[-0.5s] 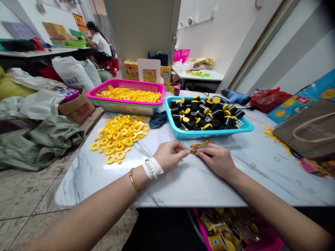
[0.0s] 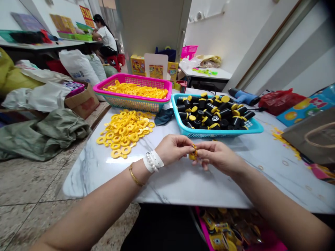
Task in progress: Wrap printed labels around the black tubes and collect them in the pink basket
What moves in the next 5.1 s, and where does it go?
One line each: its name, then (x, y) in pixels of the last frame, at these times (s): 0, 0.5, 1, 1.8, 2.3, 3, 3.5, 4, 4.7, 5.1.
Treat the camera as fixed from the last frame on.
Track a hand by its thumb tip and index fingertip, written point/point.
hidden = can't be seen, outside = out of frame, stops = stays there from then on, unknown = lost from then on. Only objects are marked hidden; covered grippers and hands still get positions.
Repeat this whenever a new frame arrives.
yellow printed label sleeve: (193, 154) (193, 150) (189, 169) (203, 149) (206, 147) (193, 144) (179, 128) (182, 131) (184, 132) (180, 134)
black tube with yellow cap: hidden hidden hidden hidden hidden hidden (206, 113) (196, 132) (195, 139) (185, 136)
left hand: (197, 150)/(196, 151) (198, 152)/(198, 147) (193, 161)/(192, 166) (200, 141)/(191, 156) (203, 148)/(200, 152) (195, 140)/(192, 143) (178, 125)/(178, 128) (182, 125)/(179, 130) (195, 137)/(188, 130) (193, 136)/(186, 140)
right hand: (196, 153)/(188, 151) (198, 147)/(197, 149) (197, 164)/(187, 162) (208, 141)/(206, 152) (212, 140)/(208, 150) (211, 118)/(211, 124) (204, 117)/(202, 110) (195, 137)/(191, 125) (190, 145)/(192, 135) (190, 142)/(187, 134)

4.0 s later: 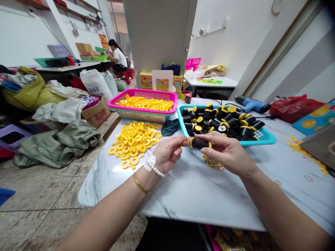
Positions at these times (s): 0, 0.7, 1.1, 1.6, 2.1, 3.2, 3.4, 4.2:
yellow printed label sleeve: (187, 142) (190, 144) (186, 145) (189, 149) (191, 147) (198, 160) (201, 158) (195, 163)
black tube with yellow cap: (202, 144) (201, 150) (191, 147) (192, 149) (193, 148) (200, 161) (203, 160) (197, 165)
left hand: (188, 137)/(184, 142) (201, 150)/(193, 141) (199, 148)/(192, 152) (199, 152)/(197, 149) (200, 154)/(200, 148) (198, 148)/(201, 164) (198, 151)/(201, 166) (201, 147)/(197, 164)
right hand: (201, 149)/(196, 137) (196, 157)/(198, 147) (196, 154)/(193, 146) (197, 157)/(197, 149) (197, 154)/(198, 150) (202, 169)/(200, 157) (207, 165)/(207, 156) (205, 168)/(201, 163)

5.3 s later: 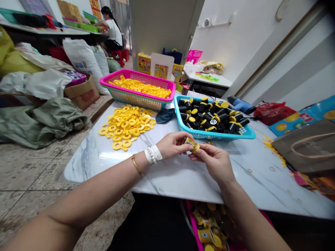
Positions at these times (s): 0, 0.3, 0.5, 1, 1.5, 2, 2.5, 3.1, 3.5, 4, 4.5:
yellow printed label sleeve: (191, 144) (192, 148) (191, 145) (198, 161) hidden hidden hidden hidden hidden hidden hidden
black tube with yellow cap: (193, 145) (194, 149) (193, 145) (200, 163) hidden hidden hidden hidden hidden hidden hidden
yellow printed label sleeve: hidden hidden hidden hidden hidden (196, 147) (192, 143) (195, 140) (191, 136) (189, 139) (187, 141)
left hand: (198, 147)/(194, 144) (198, 143)/(187, 154) (197, 137)/(188, 150) (205, 175)/(198, 169) (189, 149)/(185, 156) (190, 146)/(185, 150) (194, 151)/(188, 146) (188, 131)/(184, 142) (192, 136)/(189, 138) (190, 136)/(188, 139) (188, 137)/(186, 140)
right hand: (195, 150)/(192, 146) (193, 156)/(193, 143) (193, 153)/(194, 142) (203, 169)/(201, 158) (240, 186)/(234, 184) (199, 147)/(198, 149) (196, 147)/(197, 149) (201, 134)/(201, 145) (195, 137)/(192, 143) (202, 114)/(209, 116) (215, 116)/(217, 110)

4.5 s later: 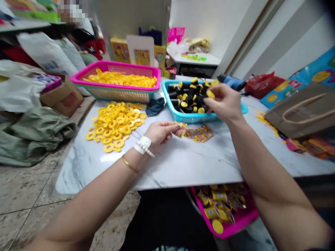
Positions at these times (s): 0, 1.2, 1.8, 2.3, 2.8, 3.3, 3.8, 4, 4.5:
black tube with yellow cap: (211, 93) (194, 127) (193, 129) (195, 129) (193, 131) (186, 128) (182, 126) (181, 130) (178, 127)
left hand: (180, 125)/(179, 129) (178, 124)/(177, 126) (177, 123)/(177, 126) (184, 123)/(181, 130) (191, 134)/(187, 127) (182, 125)/(180, 125) (185, 126)/(180, 128) (184, 125)/(179, 130) (182, 124)/(176, 128)
right hand: (205, 98)/(206, 91) (193, 129)/(199, 126) (192, 134)/(198, 127) (193, 135)/(199, 126) (193, 138)/(196, 126) (185, 132)/(185, 121) (185, 132)/(184, 124) (184, 134)/(184, 128) (183, 133)/(182, 120)

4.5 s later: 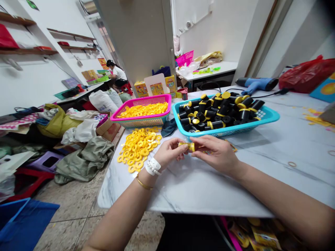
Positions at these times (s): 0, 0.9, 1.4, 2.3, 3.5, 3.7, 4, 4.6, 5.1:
yellow printed label sleeve: (184, 146) (187, 147) (189, 153) (202, 170) hidden hidden hidden hidden hidden
black tube with yellow cap: (187, 147) (189, 147) (191, 154) (203, 170) hidden hidden hidden hidden hidden
yellow printed label sleeve: hidden hidden hidden hidden (193, 152) (194, 149) (198, 142) (194, 145) (192, 150)
left hand: (190, 145)/(187, 148) (194, 148)/(192, 145) (188, 141)/(190, 153) (192, 142)/(199, 161) (198, 158)/(196, 161) (196, 153)/(189, 151) (189, 145)/(192, 152) (193, 150)/(193, 149) (193, 148)/(191, 151)
right hand: (194, 153)/(190, 140) (193, 152)/(193, 145) (195, 156)/(192, 148) (214, 174)/(209, 172) (195, 154)/(195, 149) (193, 153)/(200, 159) (201, 139)/(204, 150) (194, 148)/(197, 158) (213, 128)/(205, 125)

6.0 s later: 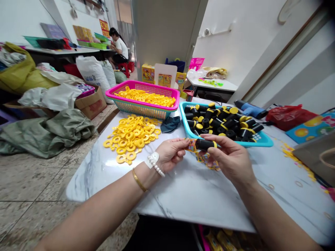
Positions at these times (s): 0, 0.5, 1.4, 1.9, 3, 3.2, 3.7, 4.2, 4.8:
yellow printed label sleeve: (192, 145) (192, 146) (191, 144) (197, 152) (193, 147) (195, 148) (198, 154) (198, 160) (229, 219)
black tube with yellow cap: (206, 145) (204, 148) (203, 151) (201, 155) (196, 147) (197, 149) (199, 155) (200, 160) (231, 221)
left hand: (192, 140)/(191, 143) (193, 140)/(190, 144) (204, 150)/(195, 151) (206, 157)/(202, 155) (203, 151)/(193, 149) (204, 153)/(196, 148) (200, 146)/(196, 159) (204, 150)/(198, 158) (220, 183)/(211, 184)
right hand: (207, 149)/(206, 140) (201, 151)/(204, 143) (200, 157)/(204, 146) (196, 161)/(196, 146) (202, 155)/(204, 146) (201, 156)/(204, 149) (204, 163)/(203, 155) (206, 160)/(204, 155) (239, 229)/(238, 230)

